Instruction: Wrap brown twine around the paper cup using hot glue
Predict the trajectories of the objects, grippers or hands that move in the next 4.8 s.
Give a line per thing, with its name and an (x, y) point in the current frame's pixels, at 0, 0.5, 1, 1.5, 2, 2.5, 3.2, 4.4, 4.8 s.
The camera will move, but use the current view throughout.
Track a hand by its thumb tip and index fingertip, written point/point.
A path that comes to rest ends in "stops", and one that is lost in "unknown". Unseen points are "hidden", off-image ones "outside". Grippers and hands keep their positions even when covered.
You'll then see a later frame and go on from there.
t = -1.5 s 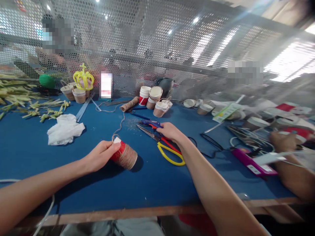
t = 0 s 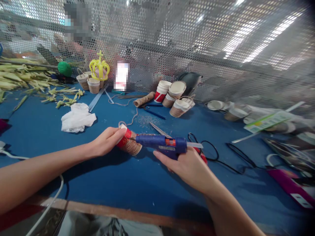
blue hot glue gun: (165, 144) (165, 145) (163, 148) (167, 144) (167, 145) (166, 148) (167, 144) (170, 141) (171, 141)
left hand: (128, 129)/(134, 140) (128, 128)/(134, 141) (129, 128)/(136, 139) (128, 129)/(135, 138) (128, 131)/(130, 144) (128, 131)/(130, 144) (128, 131)/(130, 145) (126, 132)/(119, 146) (127, 131)/(125, 146)
right hand: (154, 152)/(165, 161) (156, 154)/(166, 162) (155, 153)/(155, 155) (158, 149)/(158, 154) (157, 151)/(159, 157) (157, 152)/(162, 158) (158, 150)/(158, 153) (157, 147)/(170, 159) (157, 148)/(171, 162)

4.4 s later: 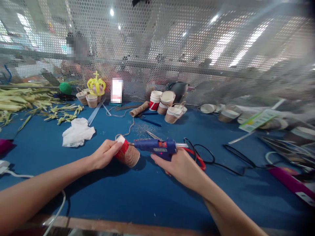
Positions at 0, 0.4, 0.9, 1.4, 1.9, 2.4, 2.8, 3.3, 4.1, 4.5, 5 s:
red paper cup wrapped in twine: (127, 153) (128, 153) (127, 153) (127, 153) (127, 152) (127, 153) (128, 154) (131, 151) (127, 146) (134, 169) (135, 179)
blue hot glue gun: (158, 147) (158, 148) (159, 151) (159, 150) (158, 139) (163, 127) (165, 132) stops
left hand: (123, 142)/(117, 157) (123, 141)/(123, 156) (124, 141)/(128, 155) (124, 141)/(127, 155) (123, 141)/(120, 156) (124, 141)/(121, 156) (125, 141)/(120, 156) (127, 142)/(119, 154) (121, 132)/(122, 149) (131, 154)/(118, 167) (135, 161)/(124, 176)
right hand: (152, 155)/(164, 165) (152, 156)/(166, 168) (152, 158)/(163, 167) (151, 158)/(164, 168) (153, 147)/(160, 154) (164, 126)/(164, 128) (131, 101)/(131, 97) unknown

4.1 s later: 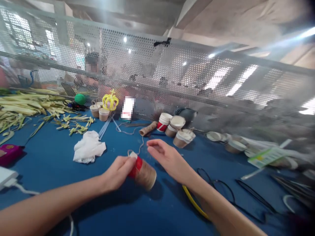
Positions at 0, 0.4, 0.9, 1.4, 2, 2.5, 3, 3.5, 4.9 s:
red paper cup wrapped in twine: (143, 172) (152, 203) (152, 216) (149, 198) (149, 198) (148, 197) (149, 197) (148, 192) (144, 176)
brown twine strand: (141, 146) (141, 146) (143, 155) (150, 166) (148, 164) (147, 163) (145, 160) (144, 159) (144, 152)
left hand: (138, 156)/(136, 175) (148, 183)/(133, 198) (152, 193)/(138, 209) (149, 214)/(147, 202) (149, 210)/(146, 200) (147, 209)/(146, 200) (147, 209)/(146, 200) (147, 203)/(145, 195) (144, 188)/(148, 178)
right hand: (148, 148)/(146, 145) (153, 170)/(140, 175) (146, 183)/(145, 185) (156, 173)/(153, 174) (154, 172)/(151, 175) (152, 174)/(151, 179) (151, 176)/(150, 181) (154, 169)/(146, 174) (150, 173)/(144, 166)

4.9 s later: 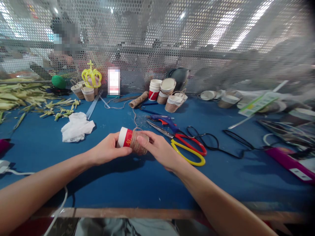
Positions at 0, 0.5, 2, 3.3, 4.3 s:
red paper cup wrapped in twine: (133, 141) (133, 142) (132, 141) (135, 151) (135, 142)
left hand: (133, 150)/(137, 141) (131, 151)/(138, 145) (132, 154)/(136, 148) (134, 161)/(133, 157) (135, 148)/(140, 146)
right hand: (137, 137)/(134, 133) (137, 136)/(132, 137) (136, 138)/(133, 133) (137, 138)/(139, 141) (137, 136)/(134, 129)

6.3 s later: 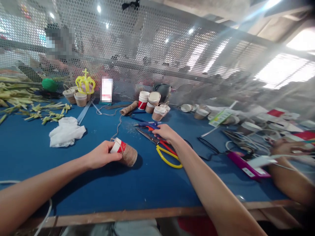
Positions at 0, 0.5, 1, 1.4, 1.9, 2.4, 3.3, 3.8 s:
red paper cup wrapped in twine: (124, 153) (122, 147) stops
blue hot glue gun: (152, 127) (150, 123) (151, 141) (149, 142) (149, 145) (147, 148) (151, 144) (150, 142)
left hand: (124, 158)/(129, 156) (121, 151)/(127, 149) (121, 151)/(126, 148) (121, 152)/(126, 148) (122, 153)/(126, 147) (122, 152)/(128, 145) (122, 153)/(126, 146) (122, 154)/(125, 147)
right hand: (150, 128)/(150, 128) (147, 137)/(143, 133) (144, 150)/(152, 155) (145, 149)/(150, 155) (145, 150)/(146, 157) (147, 152)/(142, 153) (156, 151)/(144, 152) (148, 149)/(146, 152)

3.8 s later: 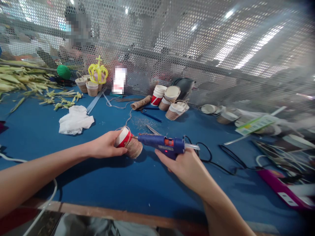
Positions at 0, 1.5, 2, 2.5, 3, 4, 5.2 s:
blue hot glue gun: (164, 144) (164, 147) (166, 143) (160, 151) (166, 143) (169, 121) (167, 127)
brown twine strand: (128, 119) (128, 119) (128, 119) (128, 119) (128, 119) (128, 119) (133, 129)
right hand: (159, 150)/(156, 154) (155, 152)/(168, 162) (155, 151)/(173, 168) (157, 155)/(157, 158) (158, 147)/(164, 157) (169, 122)/(173, 133) (141, 132)/(141, 129)

